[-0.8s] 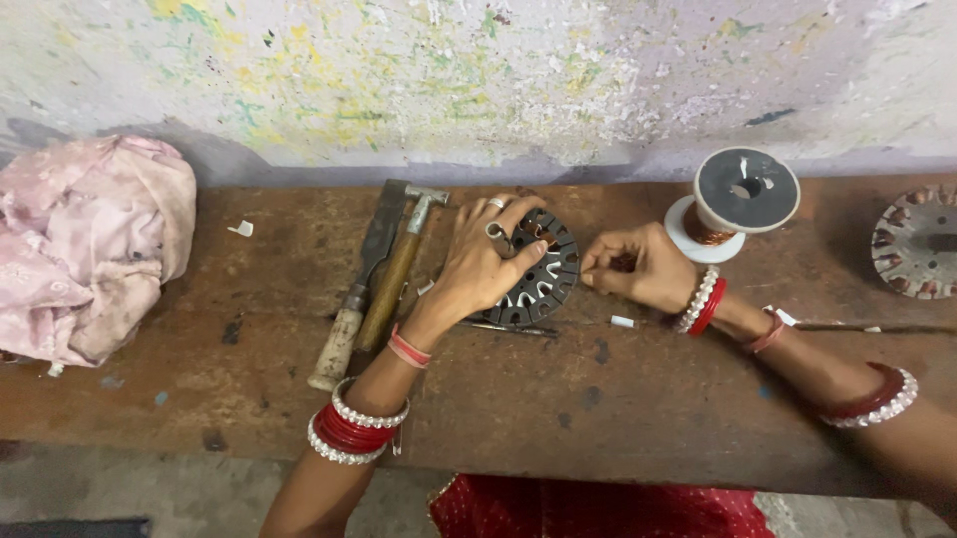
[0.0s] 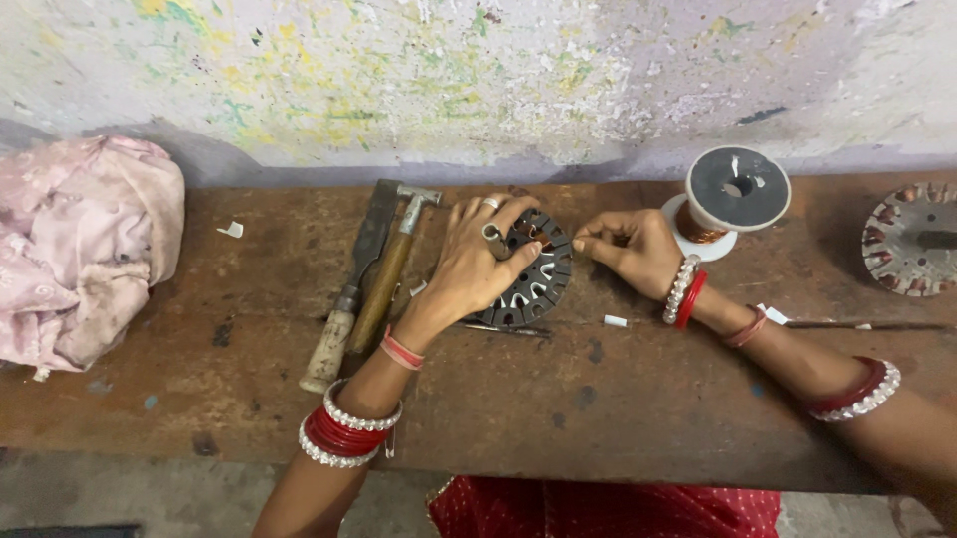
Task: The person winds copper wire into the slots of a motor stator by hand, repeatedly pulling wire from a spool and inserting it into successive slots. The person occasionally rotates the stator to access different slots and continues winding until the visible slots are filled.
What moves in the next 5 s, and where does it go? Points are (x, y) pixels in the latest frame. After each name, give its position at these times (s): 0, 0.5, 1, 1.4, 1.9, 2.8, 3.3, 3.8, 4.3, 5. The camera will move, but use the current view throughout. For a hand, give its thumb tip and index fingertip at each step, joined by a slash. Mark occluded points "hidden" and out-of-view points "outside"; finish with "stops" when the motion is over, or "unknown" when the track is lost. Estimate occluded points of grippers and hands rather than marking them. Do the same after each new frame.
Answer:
left hand: (537, 252)/(530, 206) (537, 252)/(532, 207) (536, 254)/(531, 208) (537, 252)/(532, 207) (539, 270)/(537, 203) (514, 265)/(518, 239) (520, 256)/(519, 235) (514, 251)/(520, 228) (525, 240)/(520, 219) (511, 252)/(513, 235)
right hand: (581, 244)/(578, 239) (593, 257)/(586, 263) (595, 257)/(589, 268) (581, 275)/(577, 274) (580, 265)/(579, 255) (581, 260)/(580, 251) (585, 261)/(582, 251) (598, 247)/(599, 239) (593, 270)/(593, 264) (585, 278)/(582, 270)

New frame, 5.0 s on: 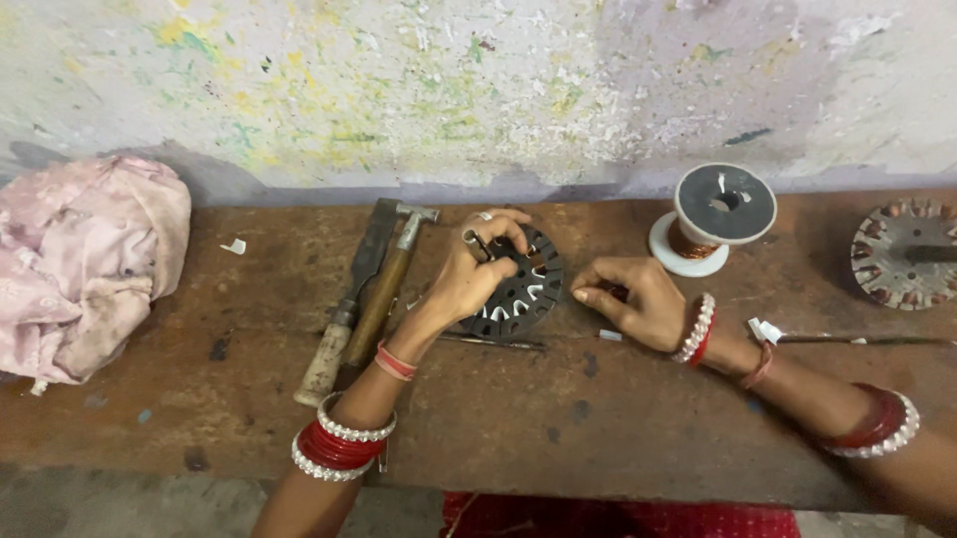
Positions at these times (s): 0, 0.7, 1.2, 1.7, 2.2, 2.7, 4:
dark slotted motor stator: (508, 281) (509, 284) (510, 277) (492, 261) stops
white spool of copper wire: (710, 221) (710, 221) (710, 221) (710, 221) (710, 221) (708, 219) (726, 237)
left hand: (512, 269)/(514, 253) (512, 279)/(521, 267) (523, 251)/(505, 217) (507, 240)/(492, 208) (516, 234)/(461, 166) (592, 305)/(604, 272) (621, 229)/(623, 262)
right hand: (584, 296)/(581, 288) (588, 275)/(589, 268) (590, 272)/(590, 267) (597, 268)/(597, 261) (623, 286)/(634, 212) (669, 225)/(713, 156) (778, 192)/(714, 171)

